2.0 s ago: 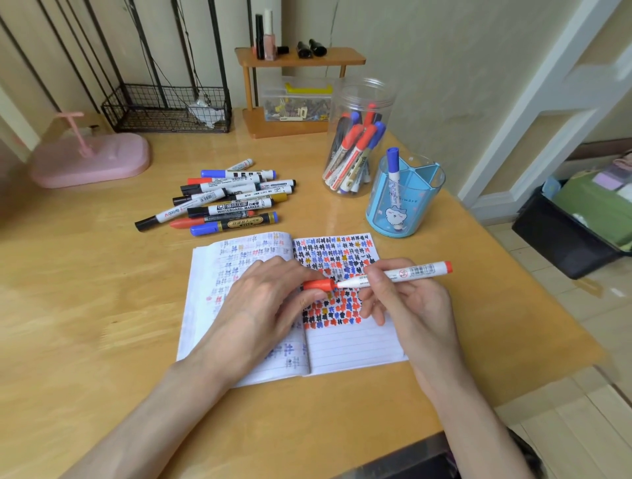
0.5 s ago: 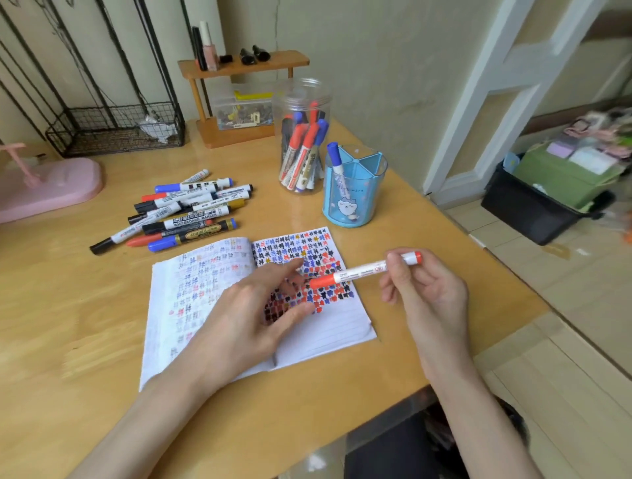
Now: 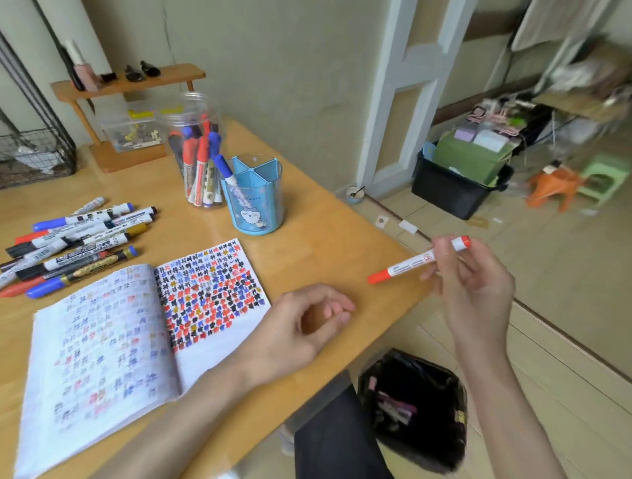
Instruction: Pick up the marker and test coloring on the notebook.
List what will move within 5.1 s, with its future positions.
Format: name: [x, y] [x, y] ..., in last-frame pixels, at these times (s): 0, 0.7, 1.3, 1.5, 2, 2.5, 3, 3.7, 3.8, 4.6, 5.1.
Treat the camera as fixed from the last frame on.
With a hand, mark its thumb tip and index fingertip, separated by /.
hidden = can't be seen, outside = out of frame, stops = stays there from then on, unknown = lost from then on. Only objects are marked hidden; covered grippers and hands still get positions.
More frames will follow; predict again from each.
white marker with red ends: [420, 260] [466, 345] hidden hidden hidden hidden hidden hidden hidden hidden hidden
red marker cap: [378, 278] [449, 359] hidden hidden hidden hidden hidden hidden hidden hidden hidden
black and gold marker with blue ends: [85, 272] [85, 272] [85, 272] [85, 272] [102, 269] [196, 257] [256, 231] [279, 273] [279, 273] [276, 276] [285, 261]
blue marker cap: [44, 287] [44, 287] [44, 287] [44, 287] [55, 291] [134, 293] [134, 293] [155, 312] [154, 313] [155, 312] [168, 308]
left hand: [347, 317]/[353, 314] [375, 324]/[384, 325] [250, 296]/[263, 296] [165, 290]/[177, 282] [58, 297]/[50, 289] [158, 296]/[151, 285] [140, 294]/[145, 298] [169, 313]/[167, 299] [166, 314]/[167, 300] [166, 315]/[167, 300] [170, 316]/[172, 299]
right hand: [441, 241]/[433, 250] [486, 310]/[490, 302] [308, 263]/[306, 260] [210, 277]/[206, 274] [168, 285]/[163, 279] [154, 267]/[167, 294] [221, 240]/[221, 257] [246, 289]/[246, 296] [246, 290]/[246, 297] [244, 293]/[243, 299] [250, 274]/[253, 275]

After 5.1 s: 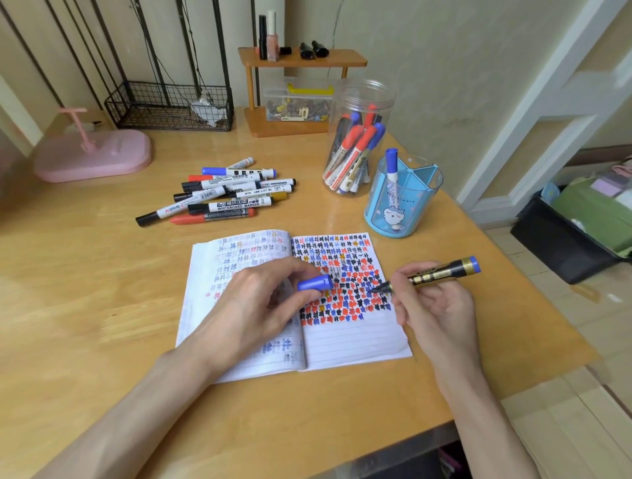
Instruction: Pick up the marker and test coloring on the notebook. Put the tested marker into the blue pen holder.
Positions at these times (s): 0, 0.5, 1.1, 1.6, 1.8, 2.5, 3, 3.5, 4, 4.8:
black and gold marker with blue ends: [430, 276] [386, 266] [364, 276] [339, 245] [350, 237] [422, 152] [409, 173] hidden hidden hidden
blue marker cap: [315, 284] [313, 281] [311, 283] [304, 265] [322, 262] [425, 140] [410, 163] hidden hidden hidden
white whiteboard marker with black ends: [232, 204] [232, 204] [232, 204] [232, 204] [232, 204] [232, 204] [232, 204] [241, 203] [234, 215] [345, 230]
black marker cap: [199, 208] [199, 208] [199, 208] [199, 208] [199, 208] [199, 208] [199, 208] [201, 216] [203, 224] [299, 250]
left hand: [316, 292]/[316, 277] [316, 291]/[317, 275] [312, 282]/[319, 272] [310, 265]/[309, 269] [328, 264]/[329, 270] [349, 269]/[356, 257] [334, 264]/[342, 254] [222, 235]/[222, 209] [202, 231]/[201, 216] [311, 253]/[306, 263]
right hand: [395, 278]/[396, 280] [364, 266]/[356, 269] [344, 280]/[341, 274] [357, 265]/[394, 213] [340, 269]/[337, 241] [413, 160]/[425, 152] [401, 173]/[419, 152] [377, 192]/[406, 162] [342, 212]/[355, 187] [322, 230]/[320, 264]

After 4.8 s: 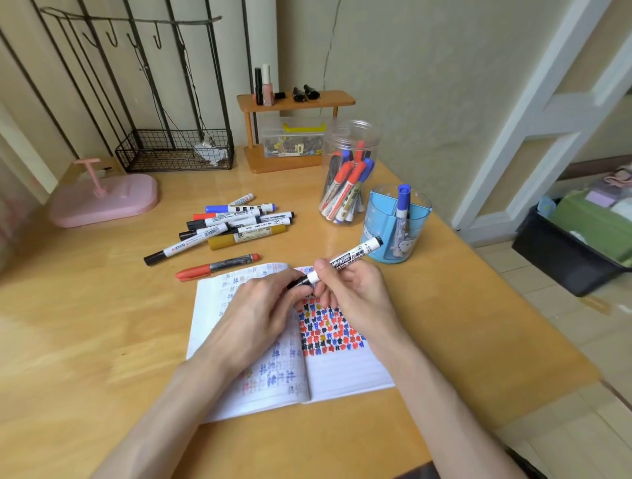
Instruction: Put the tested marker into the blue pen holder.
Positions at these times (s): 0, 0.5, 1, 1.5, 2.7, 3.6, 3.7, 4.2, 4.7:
white whiteboard marker with black ends: [342, 260] [349, 263] [352, 261] [358, 261] [417, 309] [413, 310] [416, 310] [414, 310] [418, 293]
black marker cap: [298, 282] [303, 289] [312, 286] [317, 290] [318, 312] [314, 309] [314, 309] [314, 304] [323, 303]
left hand: [309, 285]/[305, 295] [309, 294]/[307, 310] [320, 293]/[303, 300] [318, 292]/[310, 324] [331, 310]/[326, 313] [327, 307]/[321, 310] [327, 307]/[321, 310] [322, 308]/[325, 293] [325, 308]/[324, 294]
right hand: [318, 263]/[319, 295] [321, 271]/[318, 284] [329, 262]/[329, 290] [338, 260]/[335, 283] [379, 321]/[383, 322] [377, 323]/[380, 324] [378, 322]/[382, 326] [379, 323]/[381, 326] [393, 291]/[380, 296]

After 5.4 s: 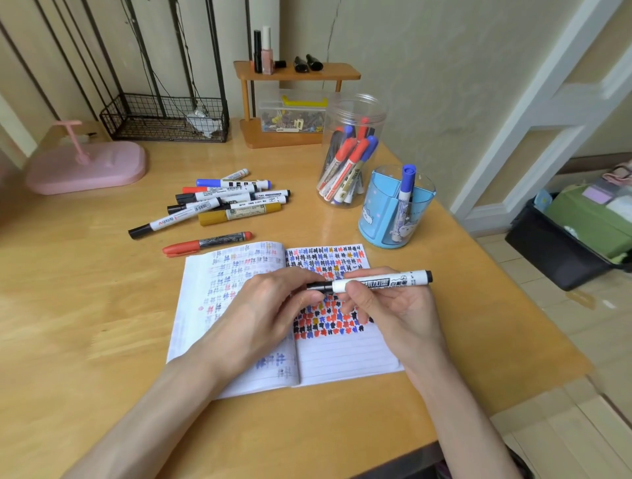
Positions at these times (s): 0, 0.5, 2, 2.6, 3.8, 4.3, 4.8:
white whiteboard marker with black ends: [377, 282] [377, 282] [434, 164] [435, 176] [421, 197] stops
black marker cap: [319, 286] [320, 288] [438, 148] [448, 152] [425, 186] stops
dark gray marker with red ends: [209, 242] [209, 242] [209, 242] [209, 242] [209, 242] [223, 241] [256, 218]
long red marker cap: [182, 248] [182, 248] [182, 248] [182, 248] [182, 248] [205, 241] [229, 234]
left hand: [319, 290]/[327, 283] [315, 291]/[326, 289] [326, 277]/[342, 282] [325, 277]/[337, 277] [322, 277]/[335, 274] [179, 266]/[189, 231] [236, 236]/[231, 236]
right hand: [350, 288]/[346, 282] [345, 290]/[343, 280] [423, 176]/[435, 164] [430, 178]/[435, 176] [413, 194]/[422, 195] [417, 197]/[446, 173] [314, 248]/[312, 246]

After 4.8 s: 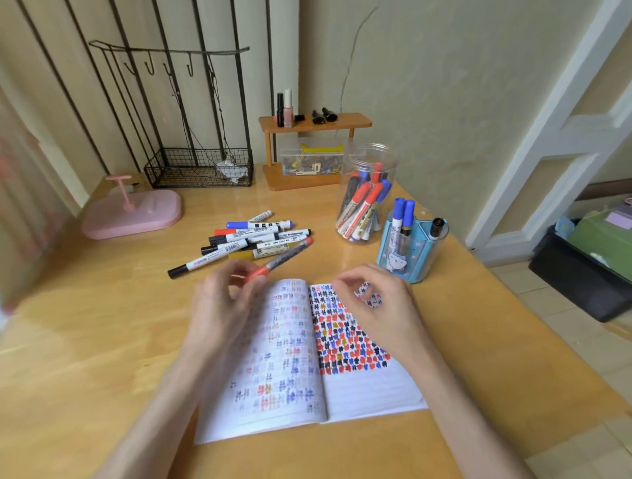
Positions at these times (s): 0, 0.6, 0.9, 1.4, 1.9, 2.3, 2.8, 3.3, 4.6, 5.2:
dark gray marker with red ends: [282, 258] [365, 291] [429, 277] [442, 326] [432, 334] [434, 333] [439, 331] [423, 327] [384, 341] [560, 368]
long red marker cap: [259, 274] [334, 304] [309, 306] [337, 313] [338, 320] [339, 321] [338, 325] [352, 336] [348, 339] [524, 378]
left hand: [264, 275]/[260, 275] [332, 311]/[330, 309] [311, 295]/[320, 320] [339, 317]/[345, 311] [344, 323]/[346, 313] [345, 324]/[345, 315] [344, 332]/[349, 316] [360, 348]/[355, 331] [354, 347]/[354, 337] [476, 388]/[471, 365]
right hand: [336, 286]/[335, 284] [349, 283]/[350, 318] [416, 268]/[411, 277] [410, 327]/[413, 335] [400, 342]/[407, 349] [402, 341]/[410, 347] [402, 338]/[410, 343] [400, 320]/[401, 323] [384, 345]/[382, 335] [556, 343]/[541, 354]

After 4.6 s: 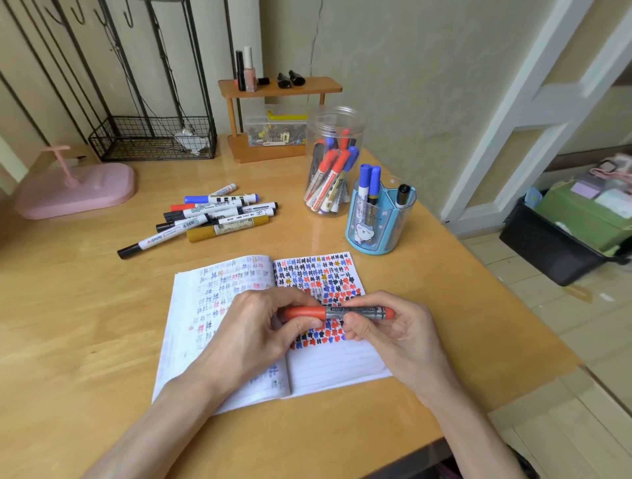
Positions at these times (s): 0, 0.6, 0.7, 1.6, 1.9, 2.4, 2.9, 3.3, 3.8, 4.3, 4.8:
dark gray marker with red ends: [344, 313] [485, 322] [540, 337] hidden hidden hidden hidden hidden hidden hidden hidden
long red marker cap: [304, 312] [443, 331] [496, 345] hidden hidden hidden hidden hidden hidden hidden hidden
slim white marker with black cap: [164, 235] [164, 235] [164, 235] [164, 235] [164, 235] [149, 244] [202, 212] [250, 243] [255, 243] [275, 254] [276, 253]
gold marker with white label: [228, 227] [228, 227] [228, 227] [228, 227] [228, 227] [228, 227] [228, 227] [228, 227] [257, 230] [262, 249] [255, 249]
white marker with blue cap: [221, 200] [221, 200] [221, 200] [221, 200] [221, 200] [221, 200] [221, 200] [221, 200] [258, 203] [272, 219] [274, 212]
white marker with gray end: [224, 191] [224, 191] [224, 191] [224, 191] [224, 191] [224, 191] [224, 191] [224, 191] [232, 199] [240, 207] [248, 216]
white marker with black tip end: [245, 216] [245, 216] [245, 216] [245, 216] [245, 216] [245, 216] [245, 216] [245, 216] [266, 216] [278, 230] [278, 229]
left hand: [318, 320]/[318, 310] [437, 354]/[434, 332] [484, 367]/[478, 340] [504, 364]/[516, 360] [407, 307]/[424, 305] [195, 244]/[203, 229] [184, 227]/[183, 223] [229, 207]/[226, 207] [258, 205]/[243, 199] [256, 231]/[259, 208] [236, 231]/[245, 218]
right hand: [347, 317]/[346, 307] [514, 306]/[500, 318] [583, 318]/[554, 332] outside [443, 280]/[442, 282] [295, 247]/[297, 245] [303, 247]/[305, 244] [310, 247]/[311, 245] stops

